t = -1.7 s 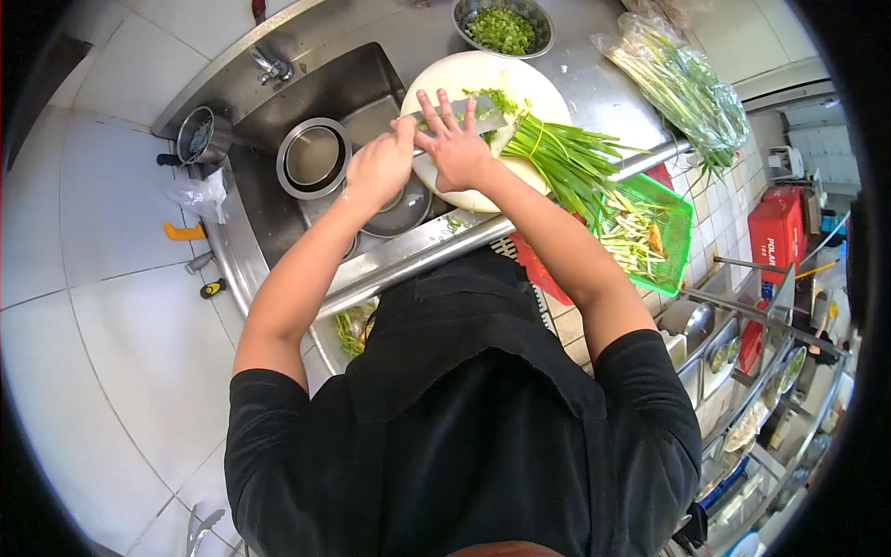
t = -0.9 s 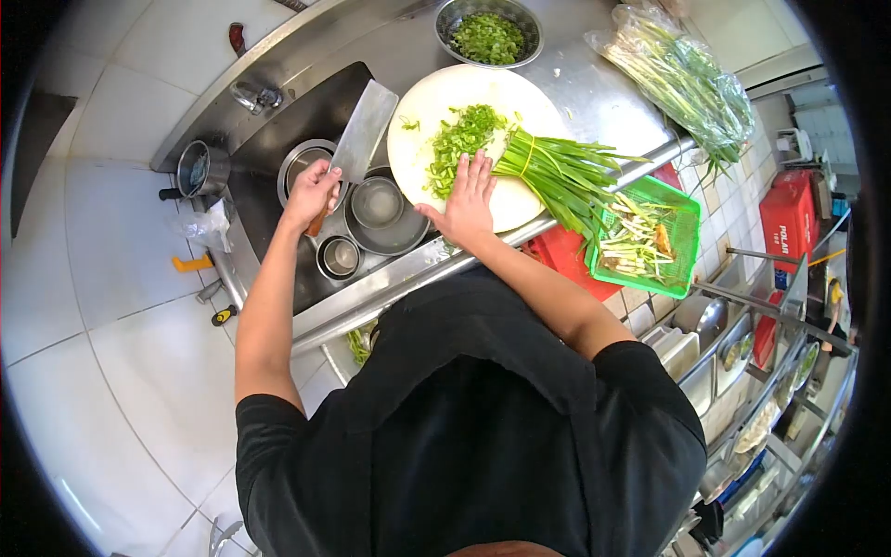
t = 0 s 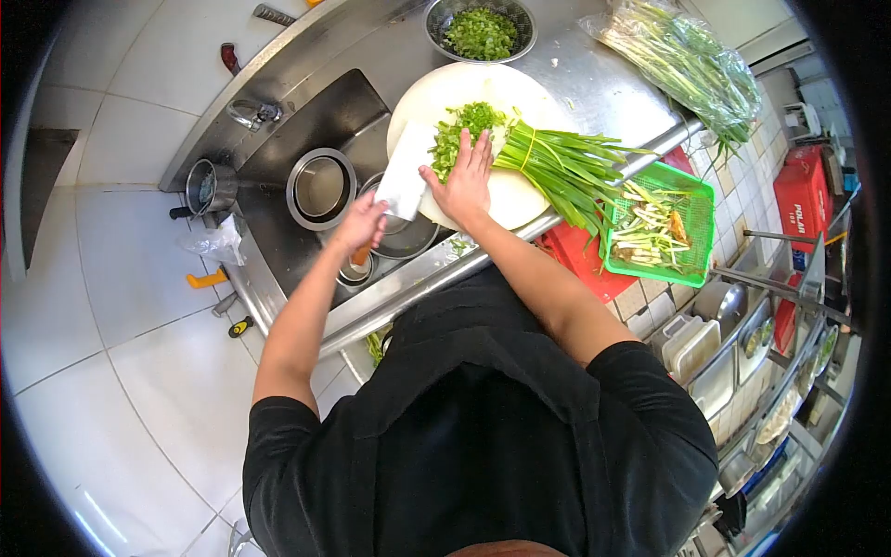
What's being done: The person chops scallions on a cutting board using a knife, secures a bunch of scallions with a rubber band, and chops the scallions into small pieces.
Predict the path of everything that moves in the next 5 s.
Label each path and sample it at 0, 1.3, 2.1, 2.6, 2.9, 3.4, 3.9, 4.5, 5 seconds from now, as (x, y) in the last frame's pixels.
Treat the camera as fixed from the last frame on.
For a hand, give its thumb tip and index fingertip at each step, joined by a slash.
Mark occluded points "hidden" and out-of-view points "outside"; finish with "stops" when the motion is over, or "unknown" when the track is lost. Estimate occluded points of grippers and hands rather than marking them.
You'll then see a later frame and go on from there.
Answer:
cleaver with wooden handle: (395, 192) (421, 124) (422, 121) (423, 124) (423, 115) (415, 145) (388, 155) (439, 208) (446, 103)
pile of chopped scallions: (462, 132) (478, 109) (473, 133) (460, 163) (460, 163) (458, 175) (456, 168) (450, 156) (463, 46)
left hand: (386, 202)/(390, 204) (410, 150)/(407, 155) (395, 137)/(406, 124) (393, 133)/(405, 126) (390, 123)/(405, 114) (379, 144)/(394, 138) (357, 173)/(362, 163) (435, 220)/(431, 223) (453, 116)/(450, 123)
right hand: (422, 170)/(469, 130) (461, 19)/(473, 15) (448, 189)/(479, 150) (491, 207)/(502, 186) (515, 199)/(523, 182) (518, 190)/(528, 175) (455, 183)/(484, 163) (428, 165)/(459, 136) (444, 52)/(472, 32)

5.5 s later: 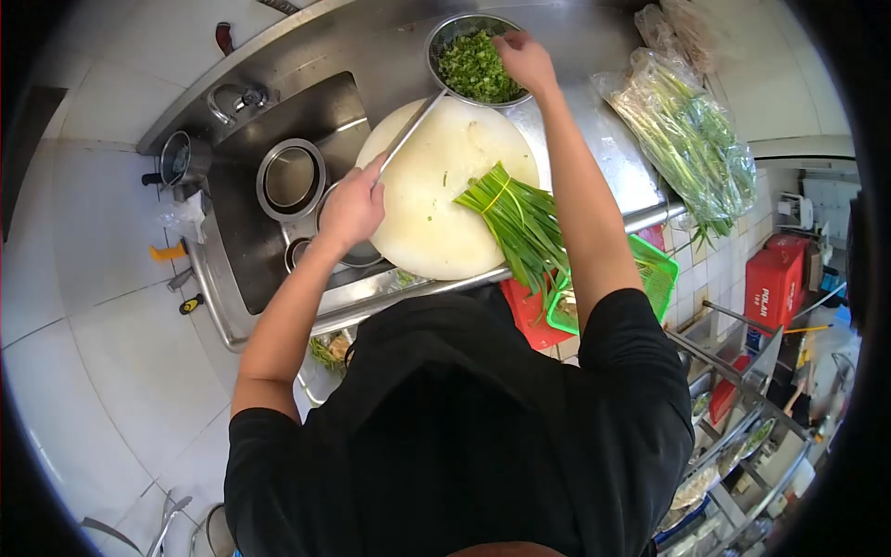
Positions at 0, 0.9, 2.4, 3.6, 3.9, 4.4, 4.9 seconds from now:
cleaver with wooden handle: (397, 143) (381, 225) (408, 239) (424, 212) (413, 239) (423, 222) (425, 218)
rubber-banded bunch of scallions: (518, 223) (458, 244) (480, 241) (486, 241) (489, 242) (489, 241) (512, 214)
left hand: (381, 186)/(382, 155) (364, 253)/(360, 242) (389, 275)/(383, 261) (409, 247)/(402, 233) (395, 279)/(388, 262) (404, 267)/(400, 250) (413, 248)/(404, 236)
right hand: (489, 41)/(508, 38) (424, 237)/(432, 211) (428, 228)/(429, 221) (435, 233)/(434, 226) (435, 232)/(435, 224) (435, 231)/(434, 223) (471, 227)/(468, 194)

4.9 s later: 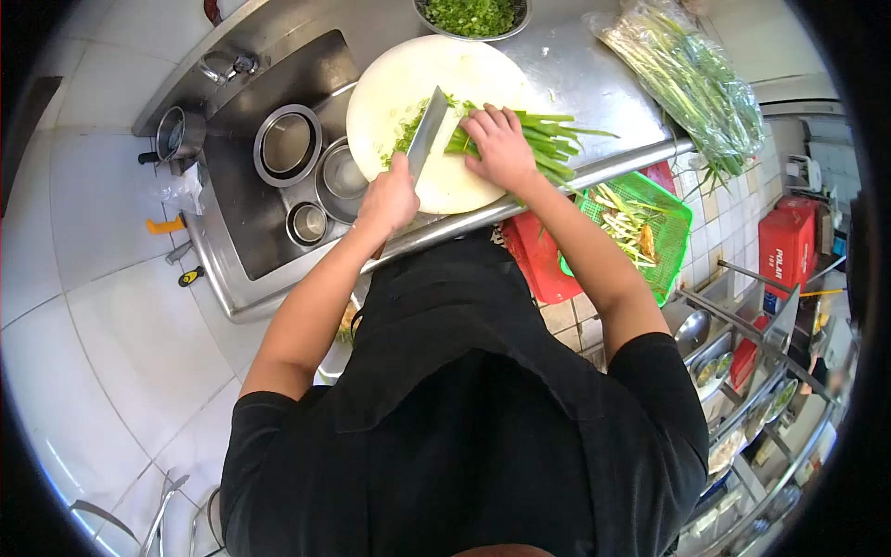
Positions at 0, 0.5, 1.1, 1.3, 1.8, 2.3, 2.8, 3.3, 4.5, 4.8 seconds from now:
cleaver with wooden handle: (420, 148) (390, 132) (336, 169) (316, 142) (390, 94) (373, 94) (391, 83) (382, 103) (388, 176) (409, 61)
pile of chopped scallions: (409, 134) (409, 134) (409, 134) (409, 134) (409, 134) (397, 148) (394, 144) (384, 155) (392, 116) outside
left hand: (410, 179)/(400, 169) (368, 179)/(356, 156) (292, 201)/(287, 177) (275, 179)/(264, 157) (356, 116)/(374, 99) (327, 119)/(348, 97) (351, 87)/(371, 81) (343, 100)/(366, 98) (389, 183)/(388, 193) (414, 72)/(415, 65)
right hand: (470, 156)/(464, 121) (443, 104)/(469, 72) (415, 108)/(435, 68) (411, 152)/(439, 118) (373, 188)/(426, 154) (385, 160)/(435, 136) (385, 161)/(434, 139) (387, 170)/(438, 147) (393, 121)/(431, 102) (408, 5)/outside

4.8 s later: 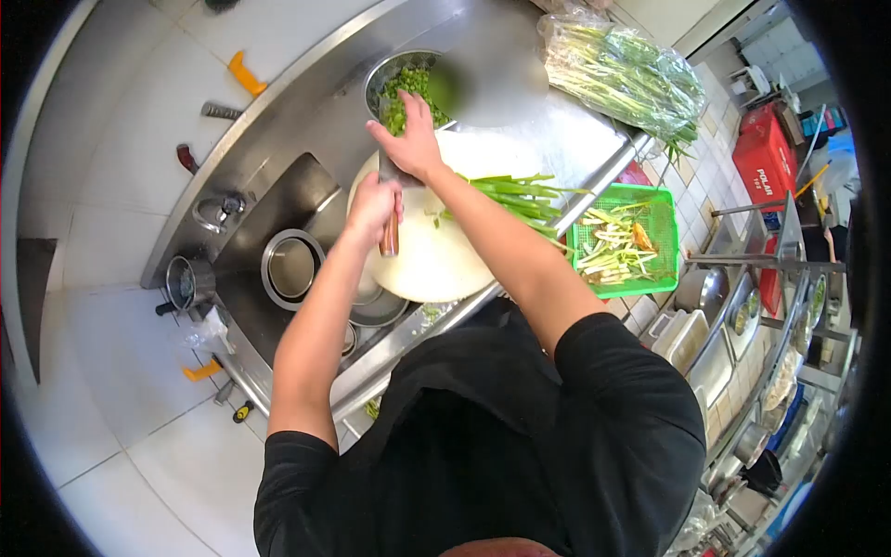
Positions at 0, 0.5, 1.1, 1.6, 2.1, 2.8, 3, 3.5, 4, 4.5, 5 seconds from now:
cleaver with wooden handle: (388, 174) (372, 174) (395, 225) stops
left hand: (398, 186)/(395, 178) (367, 212)/(365, 176) (357, 283)/(368, 279) outside/(180, 549) unknown
right hand: (373, 125)/(403, 91) (415, 73)/(416, 54) (489, 130)/(491, 130) (572, 207)/(574, 205) (730, 268)/(727, 254) unknown

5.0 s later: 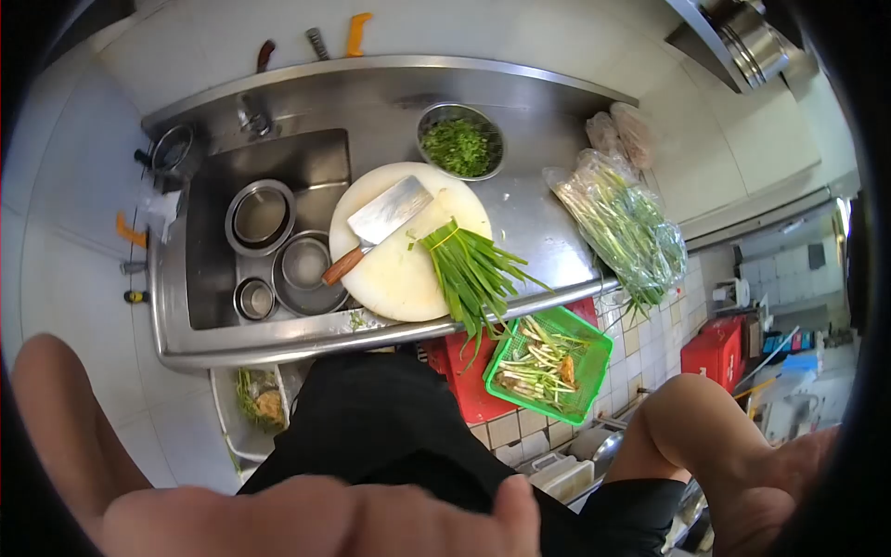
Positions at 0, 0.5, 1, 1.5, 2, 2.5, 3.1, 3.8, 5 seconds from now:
rubber-banded bunch of scallions: (469, 269) (469, 269) (469, 269) (469, 269) (466, 273) (460, 288) (460, 268) (459, 261) (442, 261)
left hand: outside/(464, 513) outside/(523, 489) (492, 455)/(483, 433) (361, 392)/(343, 371) (358, 298)/(351, 282) (427, 306)/(423, 248) (465, 279)/(470, 256) (467, 220)/(470, 214) (441, 217)/(439, 214)
right hand: (691, 502)/(746, 467) (694, 485)/(742, 457) (707, 441)/(747, 408) (680, 338)/(708, 286) (431, 261)/(481, 218) (446, 282)/(464, 239) (444, 253)/(458, 220) (449, 228)/(449, 215) (427, 227)/(428, 223)

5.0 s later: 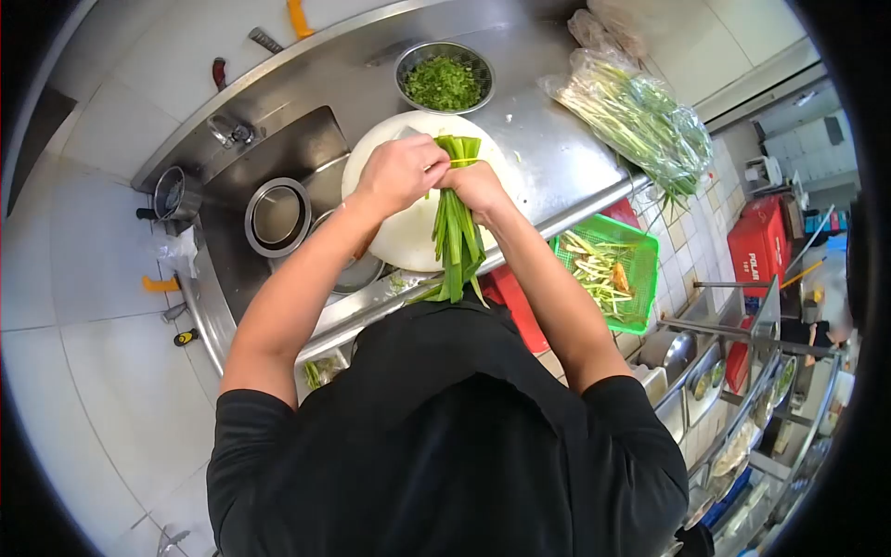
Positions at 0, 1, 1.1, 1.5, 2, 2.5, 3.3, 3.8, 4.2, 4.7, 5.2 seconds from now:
cleaver with wooden handle: (406, 134) (406, 134) (406, 134) (406, 134) (406, 134) (406, 134) (406, 134) (406, 134) (406, 134) (406, 134) (400, 174)
rubber-banded bunch of scallions: (457, 202) (461, 205) (465, 221) (471, 214) (461, 219) (460, 219) (459, 218) (459, 216) (456, 214) (479, 191) (475, 212)
left hand: (440, 160)/(437, 157) (441, 212)/(439, 205) (436, 200)/(433, 186) (432, 199)/(429, 190) (448, 221)/(447, 213) (473, 339)/(463, 318) (530, 454)/(531, 433) (498, 457)/(500, 437) (474, 418)/(475, 395) (375, 237)/(356, 221) (383, 222)/(378, 202)
right hand: (430, 174)/(431, 169) (435, 198)/(447, 181) (422, 216)/(429, 200) (427, 219)/(441, 193) (440, 225)/(448, 204) (428, 227)/(450, 200) (425, 227)/(446, 201) (427, 227)/(448, 199) (428, 226)/(450, 200) (453, 204)/(470, 172) (436, 260)/(442, 209)

